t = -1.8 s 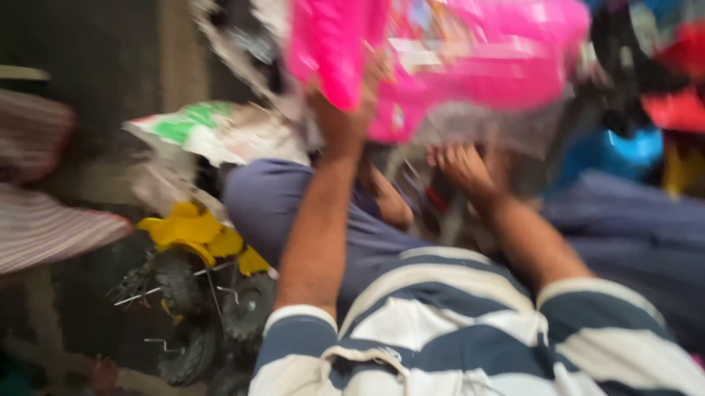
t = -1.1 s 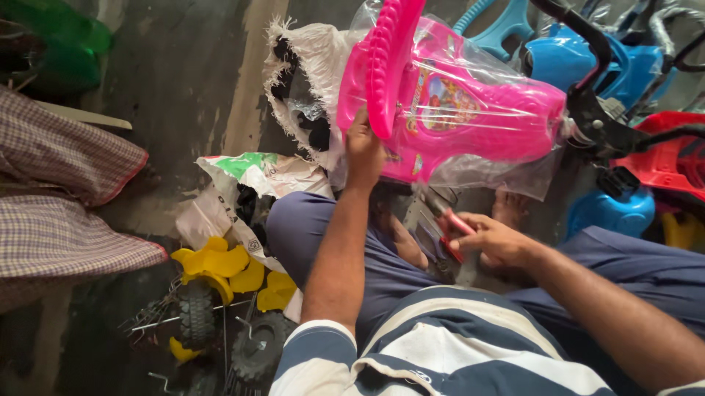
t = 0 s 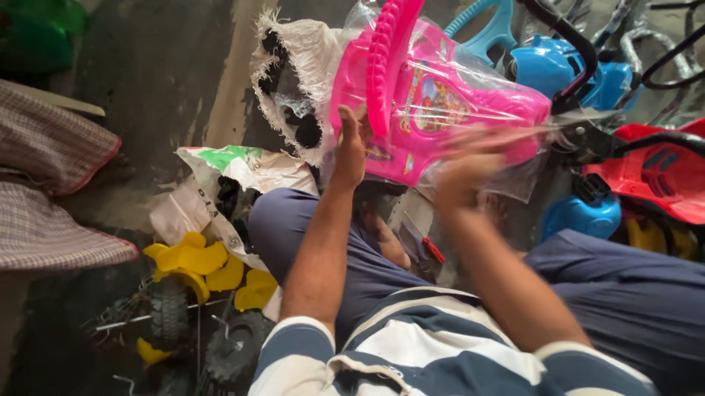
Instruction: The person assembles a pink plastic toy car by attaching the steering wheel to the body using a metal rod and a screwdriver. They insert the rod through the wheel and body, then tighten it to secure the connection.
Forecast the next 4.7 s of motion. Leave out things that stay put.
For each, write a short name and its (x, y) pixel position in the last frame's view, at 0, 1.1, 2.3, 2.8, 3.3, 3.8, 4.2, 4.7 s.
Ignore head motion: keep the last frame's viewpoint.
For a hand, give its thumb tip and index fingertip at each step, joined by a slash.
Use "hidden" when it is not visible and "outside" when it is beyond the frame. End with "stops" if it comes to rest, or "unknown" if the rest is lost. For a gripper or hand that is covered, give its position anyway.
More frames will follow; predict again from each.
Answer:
pink ribbed steering wheel: (388, 61) (335, 95) (335, 95) (335, 95) (369, 83) (399, 75) (387, 72) (380, 74)
red-handled pliers: (501, 141) (440, 218) hidden hidden (456, 215) stops
left hand: (347, 107)/(381, 105) (306, 123)/(306, 124) (304, 215)/(298, 211) (323, 216)/(323, 221) (283, 186)/(277, 181) (429, 99)/(431, 89) (431, 96)/(436, 89) (423, 99)/(427, 84)
right hand: (439, 129)/(462, 115) (450, 245)/(443, 222) (488, 219)/(486, 206) (473, 234)/(474, 226) (449, 151)/(447, 129) (441, 141)/(442, 120) (442, 138)/(443, 123) (442, 143)/(446, 127)

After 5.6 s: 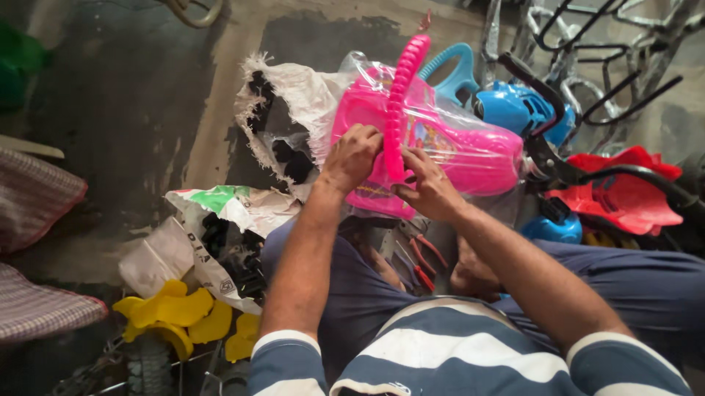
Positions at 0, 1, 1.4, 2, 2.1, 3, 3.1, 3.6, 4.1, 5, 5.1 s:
pink ribbed steering wheel: (401, 108) (364, 161) (363, 167) (367, 130) (369, 121) (364, 123) (364, 125) (367, 129) (374, 131) stops
red-handled screwdriver: (420, 272) (420, 272) (420, 272) (420, 272) (406, 262) (450, 148) (448, 146) (437, 147) (442, 157) (442, 139) (442, 140)
left hand: (376, 145)/(380, 144) (387, 160)/(380, 158) (363, 152)/(360, 154) (366, 159)/(365, 155) (367, 155)/(366, 153) (360, 159)/(362, 156) (360, 161)/(361, 156) (365, 162)/(363, 158) (368, 164)/(367, 155) stops
right hand: (395, 191)/(396, 148) (408, 198)/(399, 152) (417, 245)/(422, 242) (409, 271)/(408, 253) (408, 279)/(407, 273) (442, 187)/(435, 171) (441, 185)/(434, 169) (438, 182)/(429, 168) (441, 195)/(441, 177) (443, 174)/(447, 169) (447, 188)/(451, 170)

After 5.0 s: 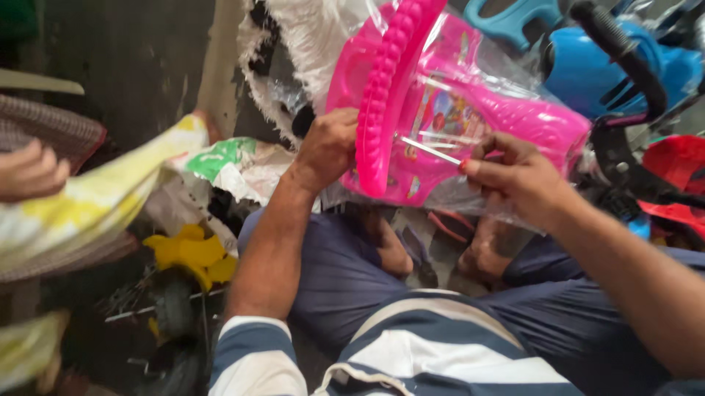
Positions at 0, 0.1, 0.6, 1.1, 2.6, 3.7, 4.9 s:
pink ribbed steering wheel: (391, 93) (389, 94) (390, 98) (390, 95) (386, 99) (384, 129) (367, 117)
red-handled screwdriver: (454, 162) (454, 162) (451, 161) (444, 166) (439, 164) (498, 168) (424, 236)
left hand: (375, 143)/(378, 134) (375, 145)/(376, 133) (376, 149)/(379, 137) (370, 147)/(375, 139) (364, 142)/(370, 136) (396, 133)/(387, 135) (324, 102)/(337, 84)
right hand: (465, 168)/(473, 159) (469, 184)/(477, 163) (465, 172)/(468, 160) (464, 189)/(466, 180) (460, 172)/(464, 160) (480, 175)/(477, 158) (419, 211)/(418, 207)

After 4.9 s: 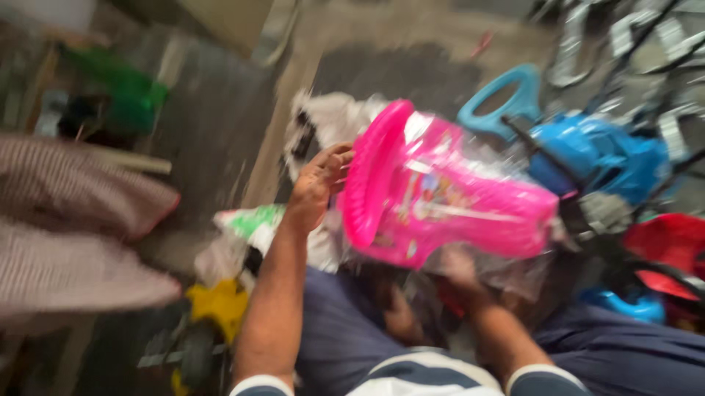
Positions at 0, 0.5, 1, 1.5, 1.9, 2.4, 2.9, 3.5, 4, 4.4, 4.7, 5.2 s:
pink ribbed steering wheel: (374, 174) (353, 169) (364, 166) (374, 166) (374, 167) (375, 168) (376, 168) (373, 169) (373, 170) (379, 172) (377, 170) (372, 169)
red-handled screwdriver: (449, 295) (455, 297) (465, 301) stops
hooked metal rod: hidden (421, 284) (436, 199) (451, 175) (450, 175) (447, 175) (451, 174) (453, 173) (449, 173) (446, 171) (441, 167) (449, 176)
left hand: (339, 161)/(352, 150) (385, 154)/(381, 127) (391, 145)/(389, 136) (403, 141)/(398, 123) (402, 142)/(398, 127) (403, 139)/(401, 132) (409, 142)/(403, 131) (405, 143)/(398, 128) (405, 143)/(400, 131) (410, 142)/(405, 133) (412, 142)/(403, 130) (408, 134)/(404, 141)
right hand: (445, 270)/(445, 266) (440, 306)/(434, 304) (450, 205)/(443, 195) (465, 193)/(462, 181) (464, 191)/(463, 185) (462, 190)/(458, 183) (469, 188)/(468, 186) (471, 186)/(471, 183) (469, 182)/(472, 184) (468, 180)/(472, 183) (466, 174)/(468, 179) (463, 189)/(459, 186)

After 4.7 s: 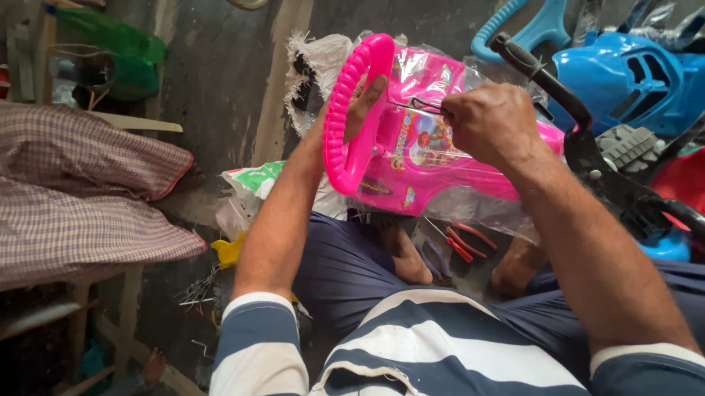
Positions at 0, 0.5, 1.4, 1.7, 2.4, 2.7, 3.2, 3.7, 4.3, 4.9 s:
pink toy car body: (443, 137) (443, 137) (443, 137) (443, 137) (443, 137) (443, 137) (446, 134) (440, 131) (399, 142) (395, 141)
pink ribbed steering wheel: (357, 114) (353, 115) (357, 113) (358, 114) (359, 116) (355, 112) (364, 106) (343, 112) (299, 135) (293, 142)
hooked metal rod: (424, 107) (434, 116) (431, 128) (431, 128) (429, 126) (425, 122) (619, 52) (538, 36) (373, 90) (357, 104)
left hand: (386, 80)/(385, 69) (385, 73)/(388, 82) (390, 71)/(393, 63) (390, 72)/(393, 64) (390, 67)/(393, 74) (382, 71)/(390, 67) (375, 95)/(345, 53) (334, 108)/(324, 77) (335, 139)/(294, 112) (325, 138)/(309, 127)
right hand: (450, 112)/(454, 117) (447, 129)/(447, 126) (446, 161)/(428, 113) (446, 162)/(426, 113) (441, 157)/(419, 114) (438, 158)/(418, 104) (582, 69)/(586, 65) (508, 73)/(545, 68) (394, 107)/(411, 88) (381, 119)/(392, 98)

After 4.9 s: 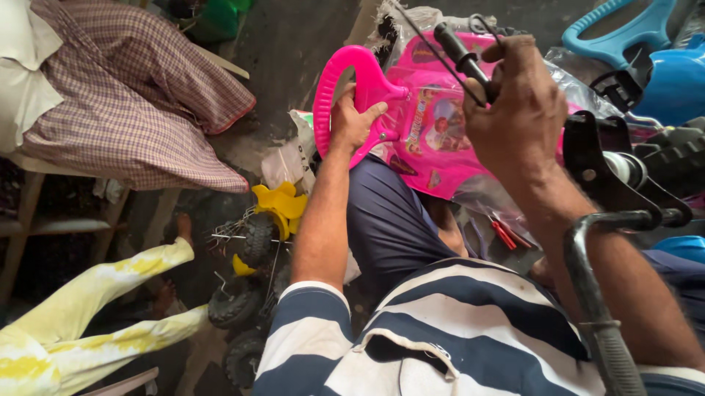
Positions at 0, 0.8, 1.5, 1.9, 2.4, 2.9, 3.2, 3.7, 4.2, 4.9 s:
hooked metal rod: (452, 61) (457, 83) (425, 125) (425, 103) (419, 115) stops
left hand: (384, 104)/(370, 90) (393, 102)/(387, 80) (395, 102)/(388, 81) (395, 102)/(387, 83) (397, 103)/(385, 84) (398, 102)/(386, 84) (401, 103)/(386, 79) (404, 102)/(383, 76) (406, 105)/(387, 79) (409, 105)/(388, 77)
right hand: (470, 82)/(493, 60) (467, 96)/(488, 71) (454, 162)/(447, 116) (456, 139)/(428, 102) (448, 139)/(418, 103) (448, 140)/(419, 104) (444, 140)/(414, 103) (439, 140)/(420, 102) (450, 141)/(423, 106) (443, 146)/(425, 104)

